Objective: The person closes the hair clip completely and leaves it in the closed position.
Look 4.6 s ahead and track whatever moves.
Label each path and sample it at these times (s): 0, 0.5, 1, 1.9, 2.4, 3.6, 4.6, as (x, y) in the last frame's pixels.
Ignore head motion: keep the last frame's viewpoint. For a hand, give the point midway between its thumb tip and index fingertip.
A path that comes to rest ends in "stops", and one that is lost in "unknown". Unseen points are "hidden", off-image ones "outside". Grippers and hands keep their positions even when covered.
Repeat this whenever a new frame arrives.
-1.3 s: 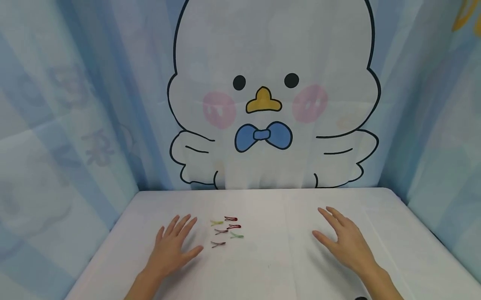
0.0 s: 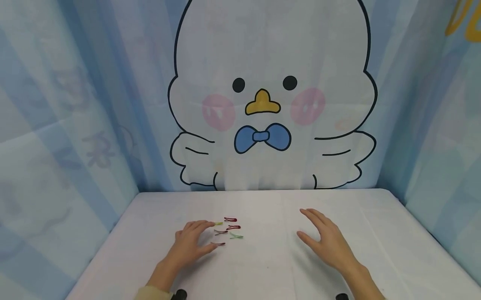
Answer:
red snap hair clip: (219, 244) (219, 244) (219, 244) (223, 244) (230, 240) (247, 237) (263, 244)
left hand: (218, 233) (219, 240) (218, 243) (222, 244) (229, 241) (245, 237) (262, 241)
right hand: (300, 220) (296, 218) (297, 220) (299, 221) (298, 220) (282, 227) (267, 242)

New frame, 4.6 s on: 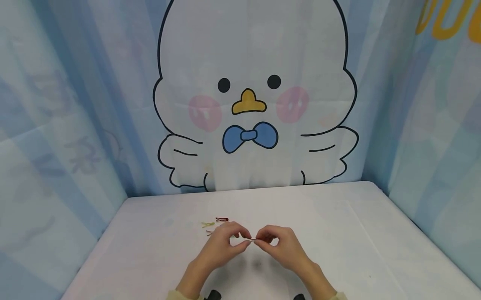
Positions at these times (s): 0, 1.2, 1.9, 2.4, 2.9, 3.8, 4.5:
red snap hair clip: (253, 240) (253, 236) (255, 235) (256, 234) (256, 232) (268, 222) (275, 216)
left hand: (252, 238) (251, 234) (251, 233) (253, 232) (249, 232) (222, 229) (222, 232)
right hand: (256, 238) (258, 234) (258, 234) (259, 233) (261, 231) (273, 223) (278, 217)

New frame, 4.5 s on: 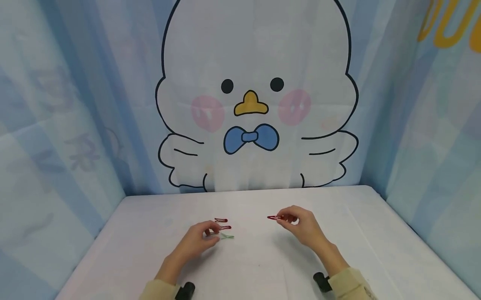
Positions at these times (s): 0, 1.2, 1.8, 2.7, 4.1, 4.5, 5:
red snap hair clip: (275, 217) (283, 211) (280, 215) stops
green snap hair clip: (227, 237) (227, 237) (227, 234) (228, 230) (246, 233) (251, 235) (250, 238)
left hand: (222, 233) (227, 234) (226, 235) (227, 233) (244, 234) (249, 235) (251, 238)
right hand: (279, 219) (286, 213) (285, 217) (286, 210) (265, 229) (257, 232) (256, 235)

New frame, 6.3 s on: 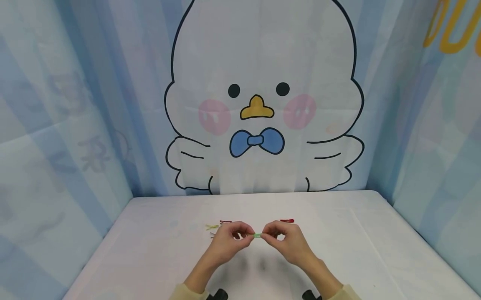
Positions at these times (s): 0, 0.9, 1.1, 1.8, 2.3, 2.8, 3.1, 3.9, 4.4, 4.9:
green snap hair clip: (258, 236) (256, 234) (259, 235) (259, 231) (268, 227) (277, 225) (281, 223) (287, 227) (287, 231) (288, 232)
left hand: (255, 234) (253, 233) (254, 233) (247, 230) (232, 224) (216, 224) (213, 227) (211, 229) stops
right hand: (264, 234) (261, 233) (262, 235) (265, 232) (274, 229) (281, 226) (286, 223) (292, 228) (292, 229) (295, 225)

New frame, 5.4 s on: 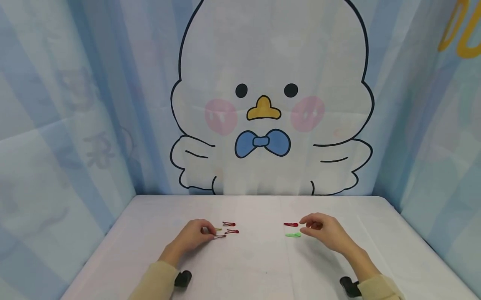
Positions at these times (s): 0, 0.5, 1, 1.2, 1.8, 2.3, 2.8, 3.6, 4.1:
red snap hair clip: (219, 237) (220, 236) (222, 230) (223, 231) (225, 229) (233, 228) (239, 228) (255, 234) (257, 237)
left hand: (216, 234) (218, 235) (220, 230) (220, 230) (222, 227) (230, 226) (235, 226) (250, 230) (253, 235)
right hand: (301, 226) (302, 224) (304, 225) (303, 225) (298, 225) (295, 228) (288, 226) (268, 234) (262, 236)

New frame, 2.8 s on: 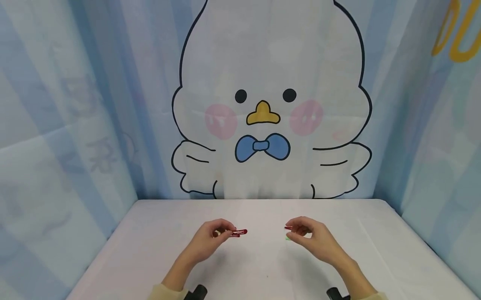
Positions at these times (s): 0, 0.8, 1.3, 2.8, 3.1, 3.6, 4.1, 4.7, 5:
red snap hair clip: (240, 232) (255, 237) (258, 241) (257, 242) (258, 243) (267, 235) (280, 236) (289, 237) (293, 239)
left hand: (236, 229) (250, 233) (253, 238) (254, 239) (254, 241) (241, 235) (224, 231) (222, 230) (216, 228)
right hand: (288, 229) (268, 237) (262, 239) (262, 241) (261, 244) (272, 238) (285, 236) (293, 236) (298, 239)

